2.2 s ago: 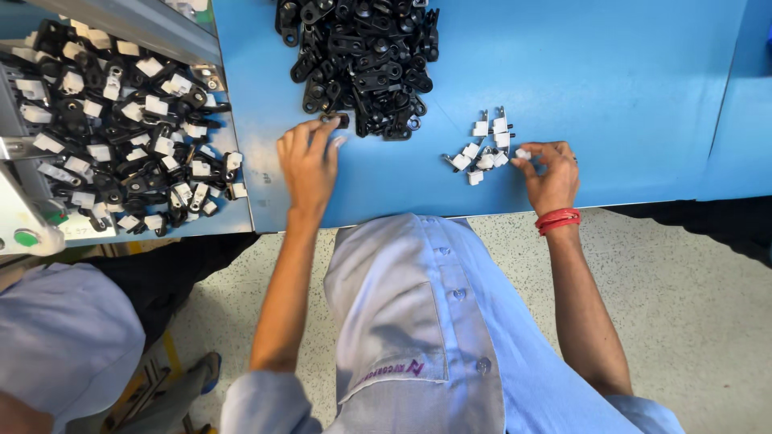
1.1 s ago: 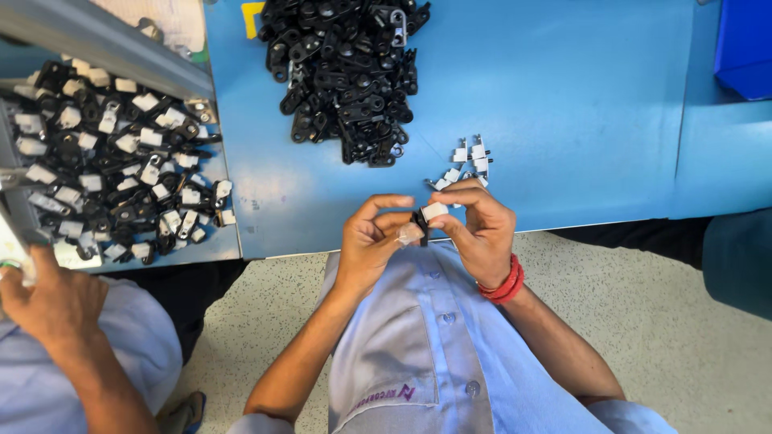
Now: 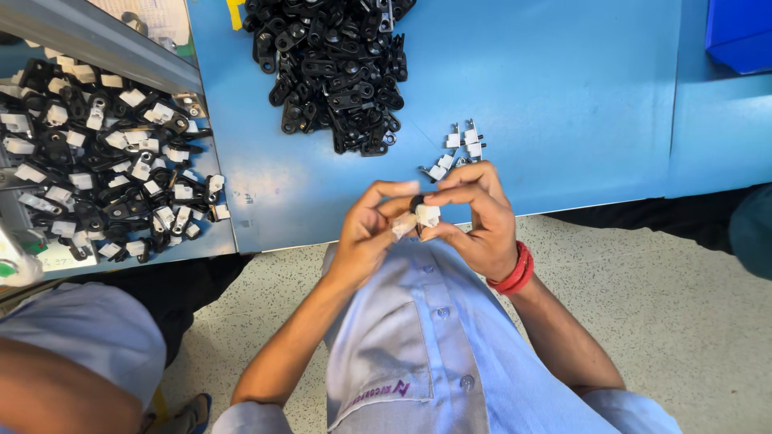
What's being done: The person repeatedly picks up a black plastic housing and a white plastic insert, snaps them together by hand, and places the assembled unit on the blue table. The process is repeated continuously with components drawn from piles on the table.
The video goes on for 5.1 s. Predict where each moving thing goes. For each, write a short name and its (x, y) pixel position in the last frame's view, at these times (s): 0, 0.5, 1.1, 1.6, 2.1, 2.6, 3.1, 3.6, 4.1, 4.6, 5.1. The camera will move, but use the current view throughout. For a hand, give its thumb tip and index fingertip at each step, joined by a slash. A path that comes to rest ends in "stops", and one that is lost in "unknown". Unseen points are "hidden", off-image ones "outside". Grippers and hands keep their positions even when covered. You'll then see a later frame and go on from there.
black plastic housing: (419, 205) (432, 206) (423, 199) (424, 216) (430, 203) (418, 194) (181, 135) hidden hidden hidden hidden
white plastic insert: (428, 216) (444, 212) (440, 214) (433, 237) (435, 226) (427, 212) (186, 140) hidden hidden hidden hidden
black plastic housing: hidden hidden hidden hidden hidden hidden hidden (293, 137) (387, 193) (410, 239) (405, 266)
white plastic insert: (452, 140) (452, 140) (452, 140) (452, 140) (452, 140) (452, 140) (452, 140) (443, 155) (436, 231) (469, 265) (437, 298)
left hand: (408, 223)/(412, 198) (408, 224)/(415, 215) (411, 212)/(412, 204) (395, 214)/(409, 205) (406, 222)/(414, 204) (400, 204)/(407, 186) (213, 160)/(193, 141) (301, 148)/(294, 132) (374, 197)/(378, 184) (396, 224)/(413, 218) (398, 246)/(409, 248)
right hand: (424, 228)/(435, 198) (422, 226)/(453, 200) (418, 228)/(448, 207) (416, 259)/(433, 222) (414, 249)/(439, 208) (411, 226)/(425, 195) (467, 160)/(464, 133) (457, 163)/(443, 145) (426, 206)/(429, 187) (432, 238)/(441, 223) (434, 254)/(421, 257)

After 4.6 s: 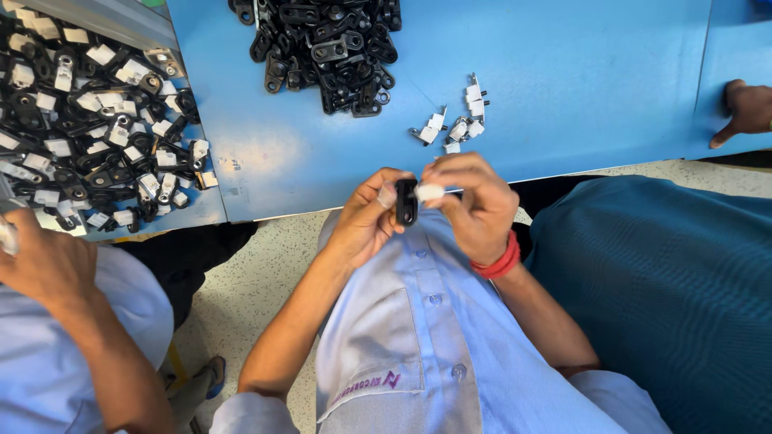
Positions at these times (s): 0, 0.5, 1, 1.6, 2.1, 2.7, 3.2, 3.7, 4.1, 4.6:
black plastic housing: (407, 201) (398, 226) (394, 184) (415, 182) (397, 181) (396, 190) (397, 187) (300, 160) (204, 124) hidden
white plastic insert: (429, 192) (393, 226) (379, 207) (370, 197) (359, 203) (374, 219) (376, 213) (295, 158) hidden hidden
white plastic insert: (428, 134) (428, 134) (428, 134) (428, 134) (428, 134) (428, 134) (428, 134) (428, 134) (460, 137) (420, 154)
left hand: (391, 185)/(410, 178) (391, 206)/(404, 210) (391, 199)/(384, 174) (389, 204)/(400, 190) (378, 195)/(385, 186) (382, 187)/(385, 188) (391, 210)/(390, 178) (298, 181)/(287, 161) (233, 147)/(225, 119) (324, 84)/(317, 69)
right hand: (426, 196)/(435, 179) (427, 212)/(411, 214) (405, 208)/(403, 173) (410, 195)/(447, 173) (391, 200)/(417, 183) (392, 235)/(406, 196) (393, 228)/(406, 189) (401, 188)/(388, 157) (463, 144)/(459, 126) (417, 155)/(418, 147)

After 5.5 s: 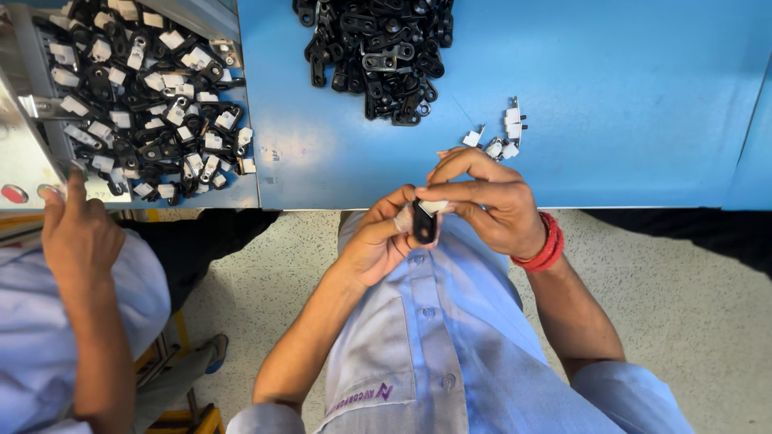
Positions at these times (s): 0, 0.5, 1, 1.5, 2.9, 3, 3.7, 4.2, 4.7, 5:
black plastic housing: (423, 224) (425, 187) (428, 174) (405, 182) (408, 197) (406, 194) (311, 131) hidden hidden hidden
white plastic insert: (432, 206) (451, 133) (409, 136) (344, 150) (379, 166) (366, 173) (310, 115) hidden hidden hidden
black plastic housing: hidden hidden hidden hidden hidden hidden hidden hidden (391, 153) (394, 192)
white plastic insert: (472, 139) (472, 139) (472, 139) (472, 139) (472, 139) (472, 139) (472, 139) (472, 139) (400, 153) (401, 172)
left hand: (408, 210)/(424, 202) (402, 193)/(405, 175) (416, 188)/(423, 186) (387, 187)/(397, 186) (370, 203)/(393, 185) (385, 209)/(399, 186) (301, 147)/(297, 122) (332, 98)/(308, 59) (378, 174)/(383, 146) (383, 182)/(394, 172)
right hand: (442, 207)/(425, 193) (435, 186)/(427, 155) (412, 197)/(440, 171) (397, 195)/(412, 183) (393, 239)/(417, 201) (392, 241)/(416, 199) (420, 179)/(427, 133) (476, 147)/(466, 129) (405, 168)/(410, 148) (412, 182)/(408, 165)

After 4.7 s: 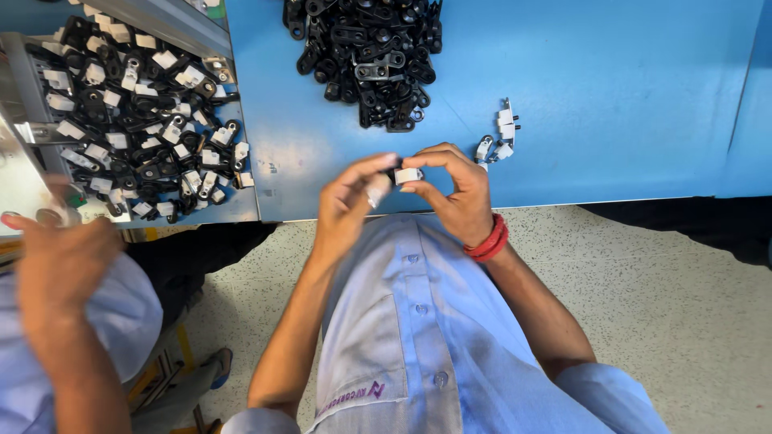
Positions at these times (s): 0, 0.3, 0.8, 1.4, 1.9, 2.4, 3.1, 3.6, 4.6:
black plastic housing: (393, 169) (401, 210) (409, 183) (421, 195) (469, 141) (417, 205) (421, 198) (420, 177) hidden
white plastic insert: (407, 176) (385, 209) (395, 191) (392, 218) (451, 176) (431, 241) (395, 234) (386, 211) hidden
left hand: (382, 190)/(385, 163) (389, 201)/(399, 190) (393, 202)/(396, 182) (401, 205)/(404, 199) (367, 203)/(390, 225) (407, 199)/(408, 198) (391, 202)/(412, 187) (397, 195)/(403, 169) (399, 147)/(383, 127)
right hand: (409, 184)/(413, 165) (419, 201)/(414, 186) (421, 191)/(419, 166) (411, 220)/(444, 190) (450, 165)/(483, 159) (417, 241)/(429, 209) (415, 235)/(432, 202) (420, 203)/(431, 177) (469, 159)/(469, 141)

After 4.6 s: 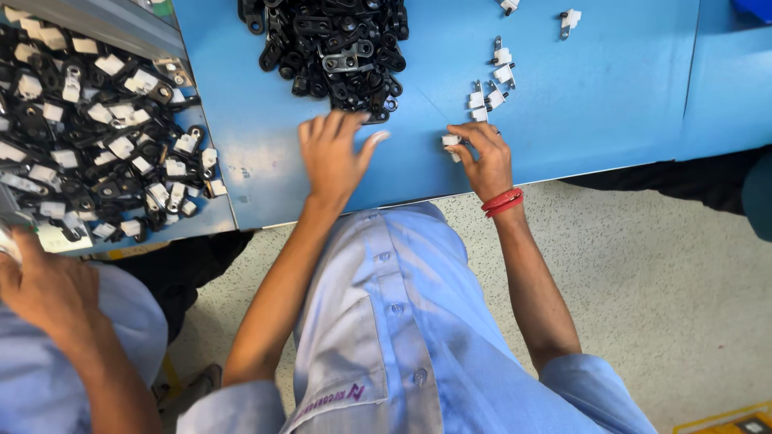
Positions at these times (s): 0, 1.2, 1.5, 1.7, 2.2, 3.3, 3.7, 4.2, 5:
black plastic housing: hidden (423, 172) (442, 161) (427, 179) (430, 173) (403, 187) (399, 193) (422, 172) hidden
white plastic insert: (451, 141) (436, 173) (445, 182) (433, 192) (437, 182) (408, 213) (406, 218) (424, 195) (224, 100)
white plastic insert: hidden hidden hidden hidden (457, 160) (457, 160) (457, 160) (472, 155) (486, 150)
left hand: (381, 136)/(363, 117) (410, 195)/(405, 178) (424, 178)/(429, 147) (416, 185)/(422, 186) (391, 198)/(407, 174) (387, 190)/(397, 184) (391, 199)/(395, 191) (397, 191)/(406, 166) (292, 123)/(283, 84)
right hand: (452, 145)/(451, 126) (443, 179)/(438, 152) (431, 200)/(453, 168) (418, 203)/(447, 181) (422, 190)/(452, 178) (398, 231)/(411, 196) (395, 239)/(407, 201) (402, 214)/(432, 181) (467, 165)/(471, 144)

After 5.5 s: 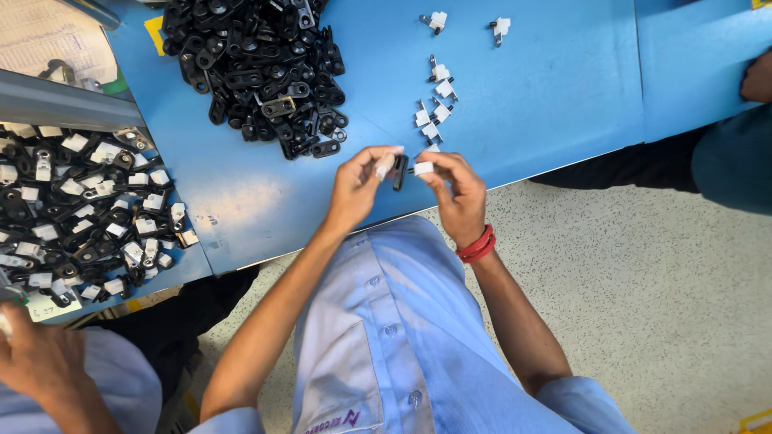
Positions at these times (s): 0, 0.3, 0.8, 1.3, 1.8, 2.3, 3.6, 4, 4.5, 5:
black plastic housing: (399, 171) (392, 201) (397, 246) (384, 211) (392, 199) (390, 198) (386, 192) (348, 189) hidden hidden
white plastic insert: (423, 168) (393, 189) (362, 242) (358, 235) (368, 215) (376, 219) (343, 229) (354, 181) hidden hidden
white plastic insert: (501, 27) (501, 27) (501, 27) (501, 27) (501, 27) (501, 27) (501, 27) (501, 27) (516, 28) hidden
left hand: (392, 158)/(402, 148) (377, 197)/(383, 178) (371, 241)/(366, 229) (361, 235)/(365, 213) (362, 221)/(370, 210) (364, 221)/(368, 204) (348, 222)/(347, 188) (342, 208)/(331, 183) (205, 179)/(184, 157) (326, 166)/(327, 156)
right hand: (424, 174)/(426, 154) (400, 195)/(404, 172) (393, 231)/(381, 221) (375, 243)/(386, 215) (373, 222)/(403, 198) (372, 221)/(400, 203) (359, 230)/(382, 198) (372, 220)/(383, 164) (499, 43)/(526, 12) (413, 163)/(416, 144)

